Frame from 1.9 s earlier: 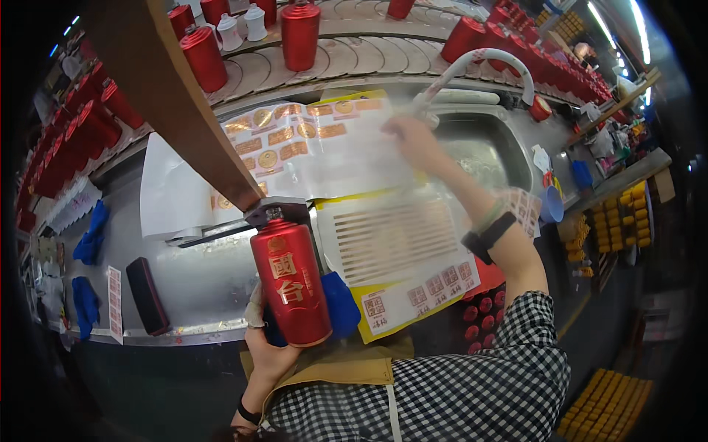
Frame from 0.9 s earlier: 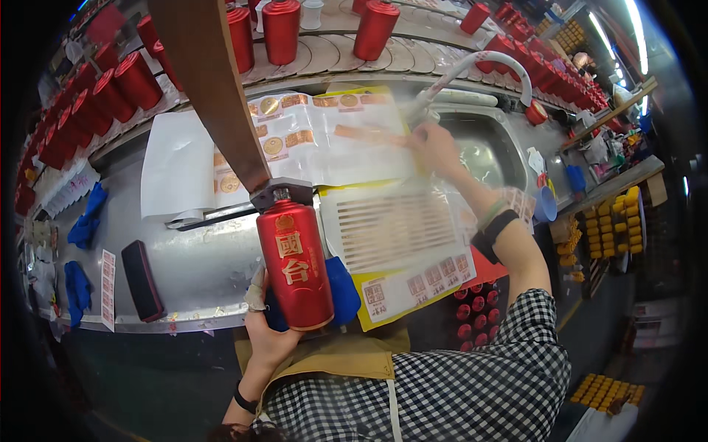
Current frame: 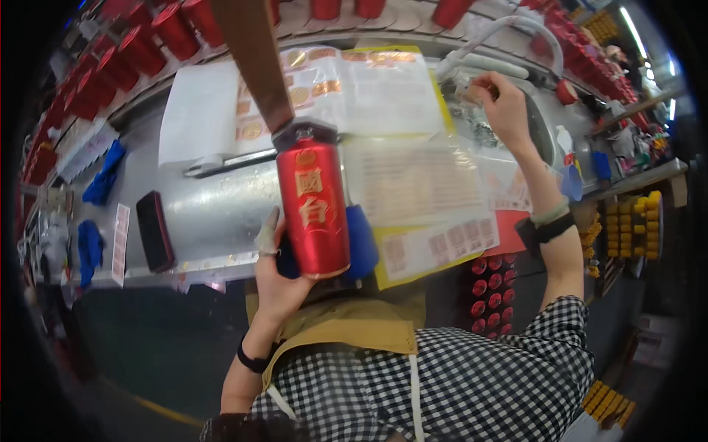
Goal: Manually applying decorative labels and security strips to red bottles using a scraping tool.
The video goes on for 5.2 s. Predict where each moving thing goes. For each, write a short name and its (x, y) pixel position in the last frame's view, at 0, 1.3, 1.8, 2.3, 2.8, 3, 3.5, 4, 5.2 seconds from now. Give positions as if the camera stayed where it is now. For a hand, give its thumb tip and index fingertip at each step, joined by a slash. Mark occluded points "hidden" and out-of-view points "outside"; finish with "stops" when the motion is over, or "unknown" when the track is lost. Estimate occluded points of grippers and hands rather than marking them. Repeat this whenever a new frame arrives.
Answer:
gold label strip with round medallion: (469, 95) (222, 265) (289, 270) (324, 238) (328, 243) (326, 245) (324, 257) (326, 244) (326, 243)
left hand: (332, 267)/(283, 214) (227, 268)/(192, 210) (278, 276)/(251, 186) (276, 246)/(267, 212) (294, 246)/(284, 209) (293, 245)/(287, 210) (278, 260)/(278, 217) (265, 231)/(279, 211) (292, 242)/(284, 211)
right hand: (476, 90)/(477, 84) (358, 169)/(349, 163) (337, 310)/(320, 252) (362, 230)/(371, 227) (355, 236)/(362, 237) (353, 236)/(358, 235) (360, 247)/(366, 251) (352, 237)/(358, 238) (351, 233)/(352, 236)

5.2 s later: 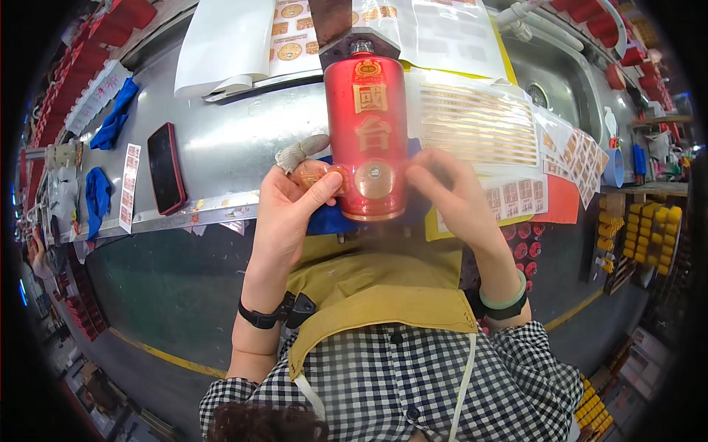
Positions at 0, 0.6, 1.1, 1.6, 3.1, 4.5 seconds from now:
left hand: (334, 175)/(324, 139) (332, 175)/(322, 139) (333, 175)/(323, 139) (334, 177)/(323, 140) (337, 174)/(319, 134) (381, 175)/(333, 106)
right hand: (406, 170)/(404, 175) (406, 170)/(404, 175) (406, 171)/(405, 175) (405, 171)/(405, 175) (407, 171)/(412, 172) (386, 191)/(411, 139)

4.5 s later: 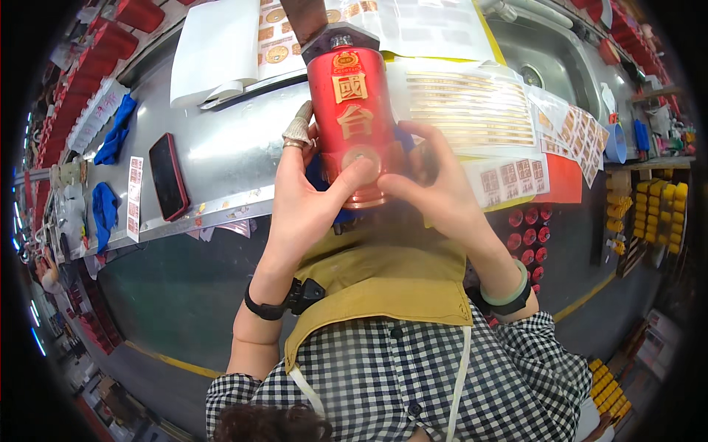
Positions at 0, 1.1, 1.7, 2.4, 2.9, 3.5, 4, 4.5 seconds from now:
gold label strip with round medallion: (363, 165) (351, 172) (342, 174) (336, 181) (358, 167) (345, 174) (355, 172) (356, 171)
dark flat scraper card: (421, 162) (405, 154) (392, 162) (389, 167) (452, 149) (419, 159) stops
left hand: (369, 164)/(319, 103) (357, 171)/(329, 108) (354, 171)/(325, 111) (351, 234)/(319, 117) (373, 212)/(311, 116) (319, 178)/(299, 132) (331, 168)/(310, 137) (319, 161)/(301, 132)
right hand: (378, 180)/(399, 127) (376, 168)/(383, 133) (409, 159)/(411, 131) (383, 174)/(390, 146) (458, 137)/(460, 119) (425, 152)/(426, 131) (367, 163)/(396, 145) (370, 167)/(401, 145)

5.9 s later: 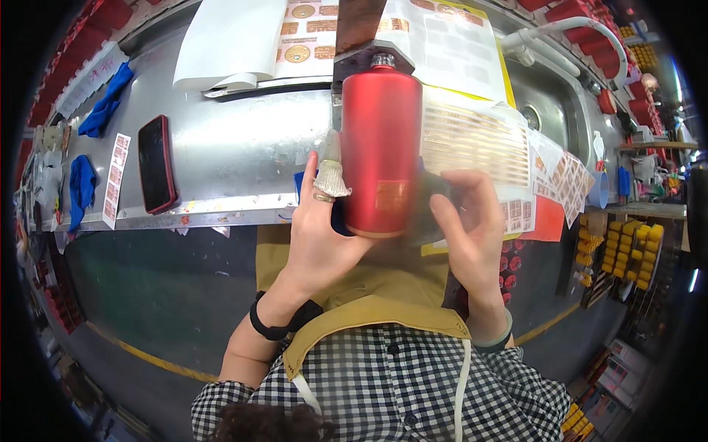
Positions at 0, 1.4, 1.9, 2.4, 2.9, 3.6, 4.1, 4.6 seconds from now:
gold label strip with round medallion: (392, 196) (367, 191) (375, 191) stops
dark flat scraper card: (431, 204) (397, 185) (471, 163) (468, 172) (442, 191) (430, 189) (430, 189) (438, 188)
left hand: (389, 226)/(346, 133) (366, 217)/(348, 161) (371, 227)/(360, 174) (353, 221)/(334, 163) (362, 199)/(331, 129) (367, 197)/(327, 126) (376, 204)/(331, 121) (362, 228)/(366, 209)
right hand: (435, 198)/(444, 176) (416, 198)/(402, 187) (467, 168)/(482, 149) (477, 168)/(479, 140) (398, 196)/(419, 170) (384, 198)/(410, 174) (383, 198)/(410, 176) (404, 183)/(414, 174)

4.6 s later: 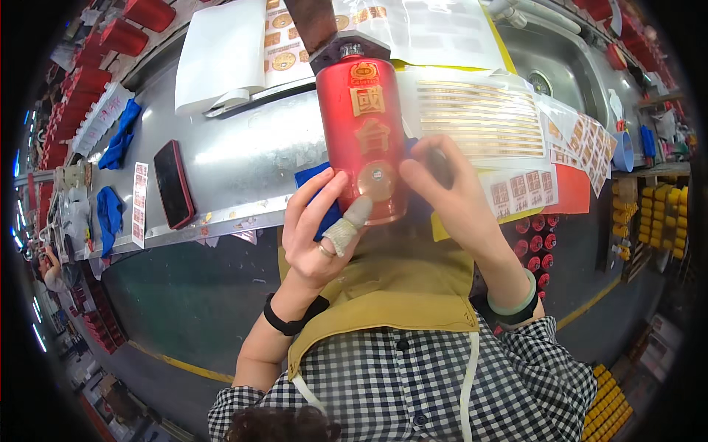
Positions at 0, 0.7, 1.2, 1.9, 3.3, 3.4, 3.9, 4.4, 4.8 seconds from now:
dark flat scraper card: (436, 167) (422, 184) (423, 186) (383, 241) (387, 129) (353, 204) (373, 141) (451, 142) (455, 130)
left hand: (368, 218)/(364, 198) (367, 212)/(354, 185) (366, 210)/(353, 187) (360, 213)/(322, 172) (389, 209)/(325, 147) (388, 207)/(329, 148) (377, 214)/(325, 155) (363, 211)/(351, 183) (402, 216)/(401, 178)
right hand: (397, 167)/(410, 156) (377, 194)/(406, 178) (380, 201)/(406, 180) (409, 261)/(396, 251) (411, 153)/(396, 133) (385, 219)/(361, 209) (409, 154)/(391, 134) (443, 153)/(439, 137) (455, 134)/(465, 114)

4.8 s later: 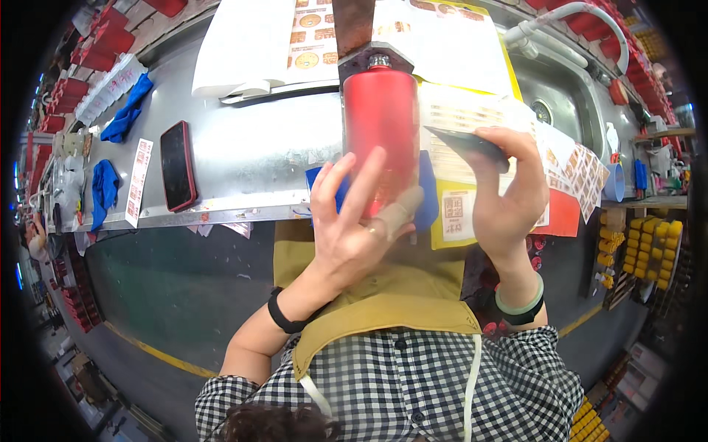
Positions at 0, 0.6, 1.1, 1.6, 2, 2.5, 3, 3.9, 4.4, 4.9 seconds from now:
gold label strip with round medallion: (385, 183) (385, 185) (373, 183) (370, 187) (375, 181) (394, 192) (391, 192) (381, 187) (377, 187) (375, 187)
dark flat scraper card: (468, 147) (369, 223) (472, 149) (394, 200) (369, 227) (469, 178) (478, 174) (441, 200) (439, 181) (398, 220)
left hand: (404, 223)/(411, 186) (384, 216)/(340, 148) (394, 212)/(390, 173) (380, 215)/(343, 153) (375, 210)/(335, 141) (391, 217)/(386, 179) (392, 214)/(403, 186) (399, 223)/(353, 143) (381, 208)/(407, 180) (370, 213)/(342, 160)
right hand: (466, 151)/(479, 134) (398, 236)/(377, 242) (471, 154)/(484, 139) (412, 232)/(401, 220) (406, 243)/(389, 224) (458, 178)/(464, 172) (475, 178)/(484, 167) (452, 188)/(447, 169) (451, 176)/(448, 152) (415, 249)/(402, 234)

